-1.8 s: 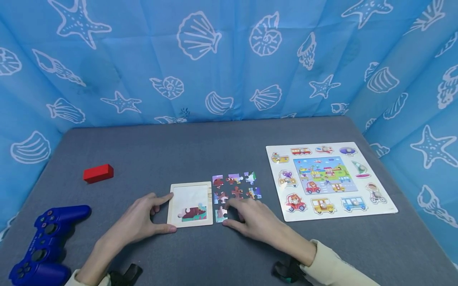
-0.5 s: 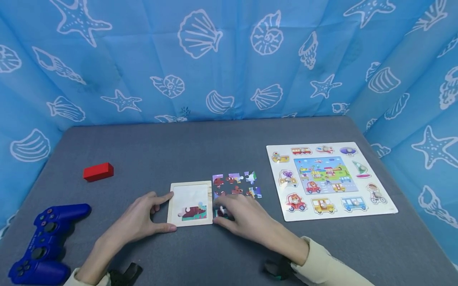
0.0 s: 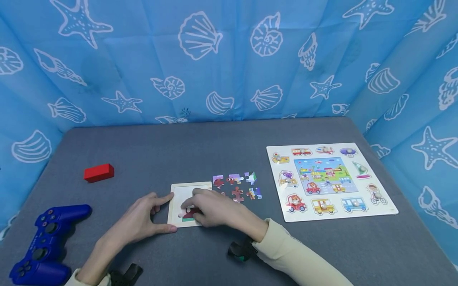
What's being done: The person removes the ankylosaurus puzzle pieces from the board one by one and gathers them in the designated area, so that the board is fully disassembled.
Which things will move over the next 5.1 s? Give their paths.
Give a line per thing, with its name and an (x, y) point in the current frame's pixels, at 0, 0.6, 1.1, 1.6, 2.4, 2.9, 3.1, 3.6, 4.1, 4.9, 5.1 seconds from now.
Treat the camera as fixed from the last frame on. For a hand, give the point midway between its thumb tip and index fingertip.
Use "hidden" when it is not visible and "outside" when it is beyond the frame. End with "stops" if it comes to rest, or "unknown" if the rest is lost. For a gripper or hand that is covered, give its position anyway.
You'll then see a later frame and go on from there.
dark red and pink jigsaw edge piece: (189, 213) (189, 214) (189, 214) (191, 210) (193, 209) (192, 207) (191, 206) (189, 205) (188, 203) (189, 203) (194, 203)
right hand: (192, 212) (193, 214) (194, 215) (195, 211) (194, 211) (194, 210) (195, 209) (196, 207) (195, 206) (198, 205) (200, 207)

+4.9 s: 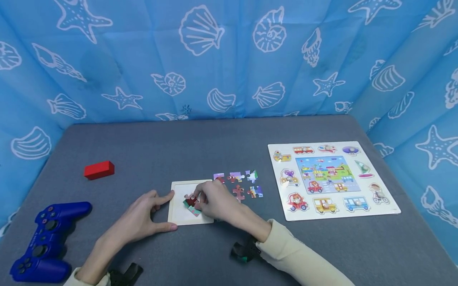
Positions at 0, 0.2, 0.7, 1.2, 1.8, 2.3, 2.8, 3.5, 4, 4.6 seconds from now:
teal and red jigsaw corner piece: (195, 210) (194, 209) (192, 208) (189, 210) (190, 208) (189, 204) (189, 206) (187, 210) stops
right hand: (199, 203) (201, 205) (192, 199) (191, 206) (191, 202) (194, 200) (192, 199) (192, 205) (190, 199) (191, 210)

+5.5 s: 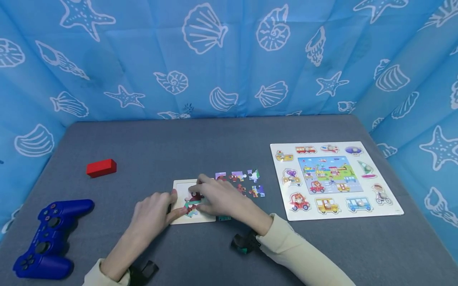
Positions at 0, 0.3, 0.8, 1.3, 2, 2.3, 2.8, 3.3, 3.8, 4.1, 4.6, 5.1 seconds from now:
dark red and pink jigsaw edge piece: (195, 198) (196, 197) (214, 191) (231, 196) (246, 206) (245, 209) (243, 210) (242, 210) hidden hidden hidden hidden
right hand: (197, 201) (197, 201) (213, 193) (234, 198) (250, 208) (249, 210) (246, 212) (244, 213) (214, 210) (201, 212) (198, 210) (200, 199)

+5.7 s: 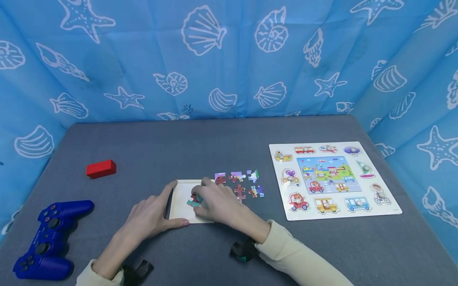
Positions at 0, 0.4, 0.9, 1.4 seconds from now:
teal and red jigsaw corner piece: (195, 201) (196, 202) (228, 206) hidden
right hand: (199, 201) (200, 204) (230, 206) unknown

